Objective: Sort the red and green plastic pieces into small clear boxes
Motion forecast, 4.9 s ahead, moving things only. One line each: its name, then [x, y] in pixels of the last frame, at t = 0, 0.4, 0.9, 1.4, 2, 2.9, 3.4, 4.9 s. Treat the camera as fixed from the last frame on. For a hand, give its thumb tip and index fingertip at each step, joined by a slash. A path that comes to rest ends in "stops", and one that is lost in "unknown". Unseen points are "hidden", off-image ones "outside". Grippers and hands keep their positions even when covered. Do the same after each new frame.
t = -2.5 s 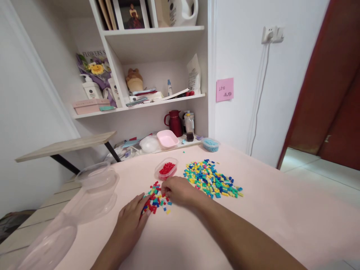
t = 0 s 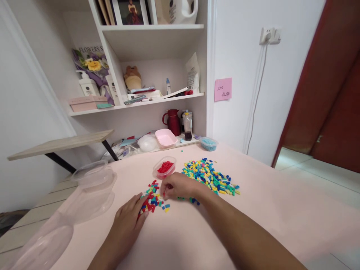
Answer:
right hand: [167, 198]/[163, 195] [172, 162]/[168, 156] [166, 198]/[160, 201] [166, 200]/[159, 202] [173, 195]/[172, 196] [169, 195]/[163, 197] [171, 201]/[166, 203] [163, 190]/[159, 193]

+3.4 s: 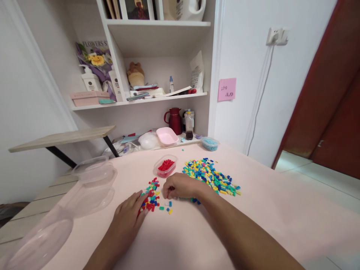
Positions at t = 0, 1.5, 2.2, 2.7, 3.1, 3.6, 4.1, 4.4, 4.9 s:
small bunch of red plastic pieces: hidden hidden [164, 193] [165, 194] [159, 169] hidden hidden hidden hidden
right hand: [171, 199]/[166, 200] [164, 187]/[160, 190] [167, 198]/[162, 197] [168, 196]/[163, 199] [163, 168]/[158, 169] [168, 161]/[164, 154] [156, 224]/[156, 206] [161, 215]/[160, 206] [171, 206]/[167, 205]

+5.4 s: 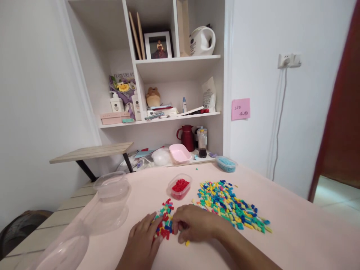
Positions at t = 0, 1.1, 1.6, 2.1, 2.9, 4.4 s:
right hand: [182, 246]/[177, 237] [179, 246]/[176, 237] [179, 246]/[176, 237] [179, 228]/[176, 228] [182, 223]/[178, 226] [184, 181]/[180, 175]

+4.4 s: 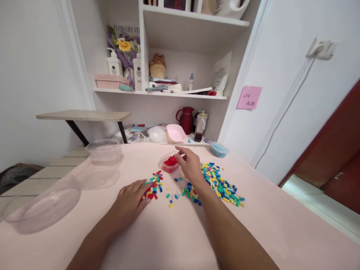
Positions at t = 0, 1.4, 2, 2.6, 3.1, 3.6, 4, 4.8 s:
right hand: [177, 156]/[174, 150] [161, 194]/[154, 196] [161, 195]/[154, 196] [160, 201]/[155, 196] [160, 201]/[155, 196] [157, 203]/[154, 195] [158, 201]/[155, 196] [160, 198]/[155, 196]

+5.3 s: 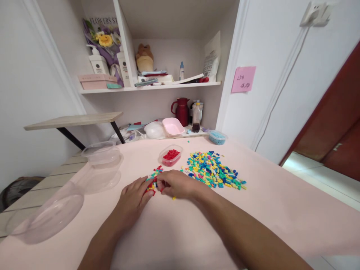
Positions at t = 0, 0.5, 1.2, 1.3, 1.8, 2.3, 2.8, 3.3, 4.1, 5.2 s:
small bunch of red plastic pieces: [162, 187] [165, 157] hidden hidden hidden hidden hidden hidden hidden hidden
right hand: [166, 193]/[162, 192] [167, 160]/[166, 159] [160, 176]/[155, 179] [158, 181]/[154, 183] [161, 192]/[153, 193] [158, 198]/[155, 197] [157, 198]/[156, 197] [161, 195]/[157, 197] stops

